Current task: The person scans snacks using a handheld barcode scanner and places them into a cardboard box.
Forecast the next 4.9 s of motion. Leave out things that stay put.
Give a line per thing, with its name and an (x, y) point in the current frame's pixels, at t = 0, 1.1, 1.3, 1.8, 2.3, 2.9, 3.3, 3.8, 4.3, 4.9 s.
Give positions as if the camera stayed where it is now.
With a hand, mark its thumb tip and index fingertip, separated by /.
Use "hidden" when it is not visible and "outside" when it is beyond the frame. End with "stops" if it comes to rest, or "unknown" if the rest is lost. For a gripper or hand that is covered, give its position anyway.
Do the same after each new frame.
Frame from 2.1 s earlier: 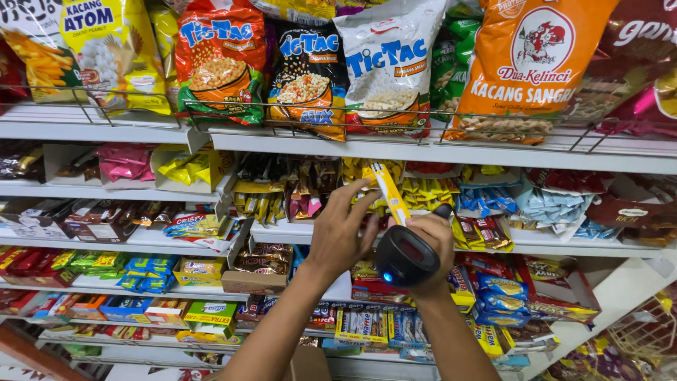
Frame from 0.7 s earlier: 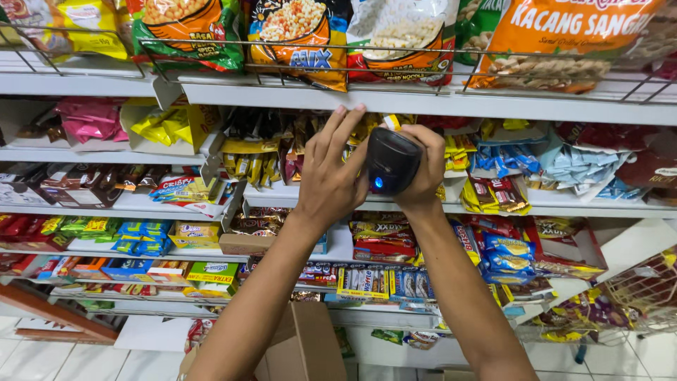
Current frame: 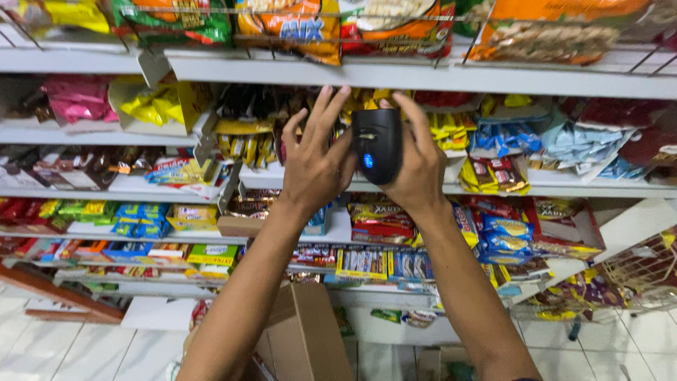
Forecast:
black handheld barcode scanner: (378, 145) (327, 324) (344, 329) (353, 333) (356, 326) (353, 324) (358, 321) (379, 348) (378, 370) (367, 378)
red and white Chocolatos wafer stick: hidden (291, 336) (291, 336) (291, 336) (304, 337) (319, 337) (329, 337) (328, 362) (338, 370) (301, 372)
red and white Chocolatos wafer stick: hidden hidden hidden hidden hidden hidden hidden (315, 351) (334, 367) outside
red and white Chocolatos wafer stick: hidden (324, 368) (324, 368) (324, 368) (324, 368) (324, 368) (327, 333) (324, 357) (340, 369) outside
left hand: (351, 148)/(355, 133) (285, 363)/(283, 353) (306, 356)/(303, 348) (294, 339)/(299, 327) (313, 355)/(308, 346) (329, 368)/(328, 357) (330, 354)/(326, 341) (334, 367)/(326, 346) outside/(337, 358) (308, 377)/(311, 359)
right hand: (370, 147)/(388, 106) (313, 334)/(313, 318) (329, 337)/(330, 323) (340, 340)/(337, 335) (346, 329)/(337, 331) (346, 326)/(335, 330) (354, 320)/(341, 326) (367, 351)/(364, 353) (365, 372)/(364, 370) outside

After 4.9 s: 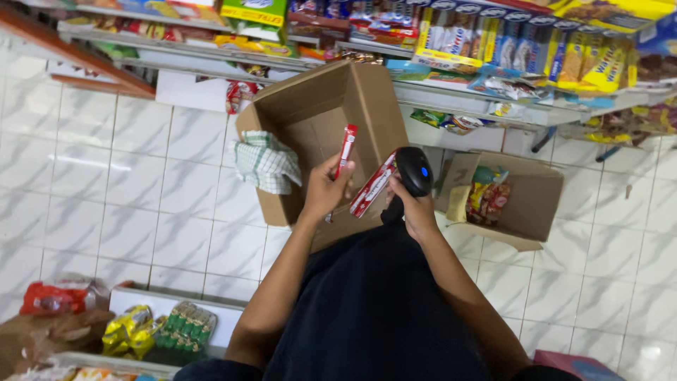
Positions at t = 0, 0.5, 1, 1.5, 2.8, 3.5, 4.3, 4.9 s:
black handheld barcode scanner: (413, 174) (301, 155) (325, 151) (340, 163) (345, 168) (325, 152) (359, 156) (345, 151)
green and white checked cloth: (267, 162) (267, 162) (281, 169) (296, 175) (280, 176) (270, 192) (275, 178) (272, 188)
red and white Chocolatos wafer stick: (343, 161) (274, 204) (281, 184) (298, 167) (239, 174) (235, 171) (243, 175) (235, 180)
left hand: (351, 166)/(353, 150) (269, 200)/(270, 188) (279, 190)/(280, 179) (293, 176)/(294, 163) (230, 173)/(249, 164) (272, 177)/(268, 163) (284, 175)/(280, 163) (285, 172)/(280, 162)
right hand: (393, 183)/(393, 177) (297, 174)/(296, 165) (310, 173)/(309, 157) (322, 187)/(321, 167) (321, 194)/(324, 173) (301, 179)/(305, 159) (320, 170)/(335, 153) (311, 163)/(318, 153)

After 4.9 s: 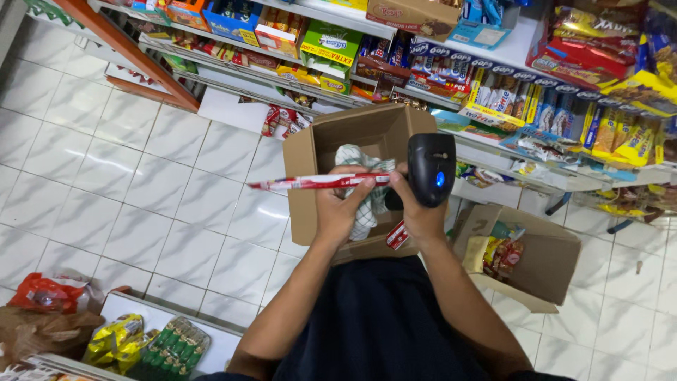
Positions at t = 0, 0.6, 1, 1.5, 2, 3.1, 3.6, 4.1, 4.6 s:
black handheld barcode scanner: (431, 169) (386, 210) (420, 165) (437, 162) (408, 184) (407, 204) (386, 174) (382, 169) (367, 185)
green and white checked cloth: (362, 193) (345, 188) (360, 204) (352, 220) (353, 222) (344, 238) (362, 232) (316, 237) (316, 246)
red and white Chocolatos wafer stick: (320, 182) (298, 184) (312, 182) (368, 171) (376, 201) (360, 191) (356, 181) (356, 190) (352, 208)
left hand: (371, 181)/(366, 172) (336, 169)/(336, 158) (346, 180)/(351, 173) (365, 211)/(364, 212) (374, 203)/(374, 195) (359, 189)/(354, 176) (350, 175)/(347, 174) (331, 194)/(337, 182) (345, 212)/(341, 208)
right hand: (395, 177)/(403, 168) (366, 232)/(369, 220) (386, 181)/(387, 168) (400, 172)/(406, 162) (384, 203)/(391, 190) (411, 233)/(416, 215) (360, 197)/(367, 180) (375, 201)/(378, 182) (372, 211)/(368, 191)

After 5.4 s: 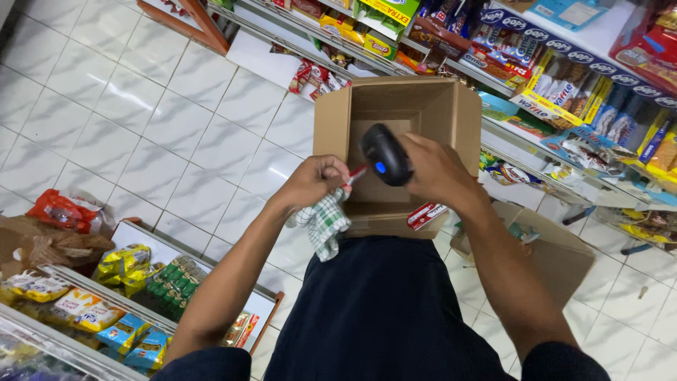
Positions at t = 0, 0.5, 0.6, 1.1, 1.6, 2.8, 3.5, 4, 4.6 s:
black handheld barcode scanner: (386, 155) (386, 207) (390, 208) (392, 207) (408, 181) outside outside outside outside
green and white checked cloth: (326, 220) (330, 210) (328, 213) (327, 218) (336, 222) (545, 141) (592, 115) (622, 71) (625, 13)
red and white Chocolatos wafer stick: (354, 178) (341, 121) (347, 125) (363, 131) (366, 134) outside outside outside hidden
left hand: (343, 180)/(346, 179) (337, 170)/(339, 169) (338, 176)/(340, 175) (343, 184)/(343, 181) (351, 190)/(353, 185) (642, 182)/outside outside outside outside
right hand: (398, 174)/(393, 148) (378, 235)/(389, 220) (384, 235)/(393, 219) (387, 236)/(399, 221) (393, 209)/(399, 197) (644, 125)/(655, 121) (663, 109)/(672, 102) outside (667, 67)/outside

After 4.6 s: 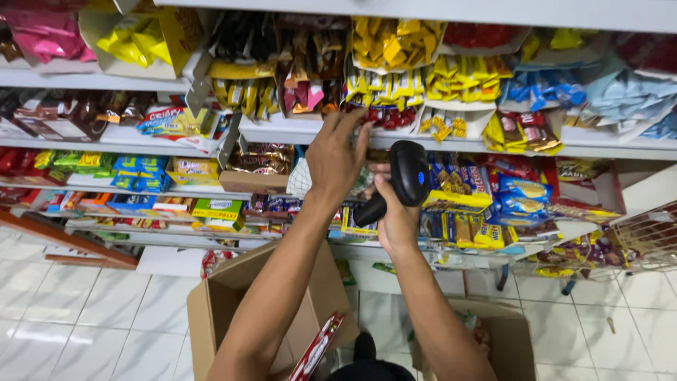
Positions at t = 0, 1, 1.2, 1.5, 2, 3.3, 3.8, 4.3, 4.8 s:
black handheld barcode scanner: (406, 177) (372, 286) (371, 286) (359, 271) (352, 259) (357, 256) (341, 285) (354, 261) (353, 259)
green and white checked cloth: (304, 180) (279, 344) (282, 337) (318, 337) (322, 339) (317, 314) (312, 316) (345, 345) (336, 337)
red and white Chocolatos wafer stick: (316, 346) (342, 316) (342, 312) (317, 293) (312, 290) (266, 286) (265, 287) (275, 286) (266, 287)
red and white Chocolatos wafer stick: (322, 349) (347, 317) (346, 313) (331, 301) (302, 299) (280, 295) (274, 298) (297, 300) (295, 297)
left hand: (369, 126)/(364, 111) (350, 333)/(325, 323) (345, 329)/(330, 322) (337, 308)/(332, 292) (317, 295)/(321, 283) (287, 277)/(286, 271) (281, 278)/(286, 272) (316, 287)/(317, 280) (325, 286)/(317, 280)
right hand: (377, 180)/(383, 170) (363, 302)/(366, 296) (359, 298)/(359, 293) (341, 292)/(344, 280) (334, 282)/(336, 269) (337, 272)/(345, 269) (326, 306)/(330, 294) (333, 286)/(335, 271) (332, 278)/(337, 270)

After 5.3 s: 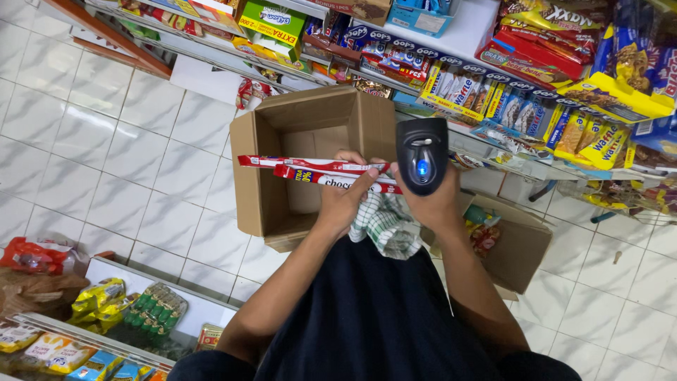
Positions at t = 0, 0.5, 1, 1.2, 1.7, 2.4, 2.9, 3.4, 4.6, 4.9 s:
black handheld barcode scanner: (422, 156) (403, 195) (394, 204) (402, 200) (443, 173) (611, 203) (527, 133) (509, 79) (493, 173) (498, 198)
green and white checked cloth: (385, 224) (363, 204) (359, 208) (364, 207) (387, 228) (402, 188) (433, 149) (412, 138) (407, 200) (403, 212)
red and white Chocolatos wafer stick: (312, 164) (303, 155) (304, 159) (305, 157) (342, 141) (533, 70) (559, 9) outside hidden hidden
red and white Chocolatos wafer stick: (338, 180) (325, 172) (327, 174) (327, 175) (357, 181) (400, 134) (439, 41) (400, 42) (387, 142) (403, 150)
left hand: (375, 171)/(363, 164) (361, 160)/(351, 152) (362, 162)/(353, 150) (364, 164)/(355, 149) (401, 183)/(399, 176) (445, 140)/(456, 106) (504, 75)/(532, 9) (456, 62)/(481, 7) (422, 142)/(427, 117) (419, 159)/(411, 146)
right hand: (393, 168)/(404, 164) (383, 222)/(382, 212) (373, 231)/(373, 225) (382, 225)/(384, 217) (406, 190)/(415, 177) (543, 171)/(571, 174) (498, 92)/(531, 96) (500, 39)/(540, 34) (452, 169)/(466, 161) (463, 196)/(471, 187)

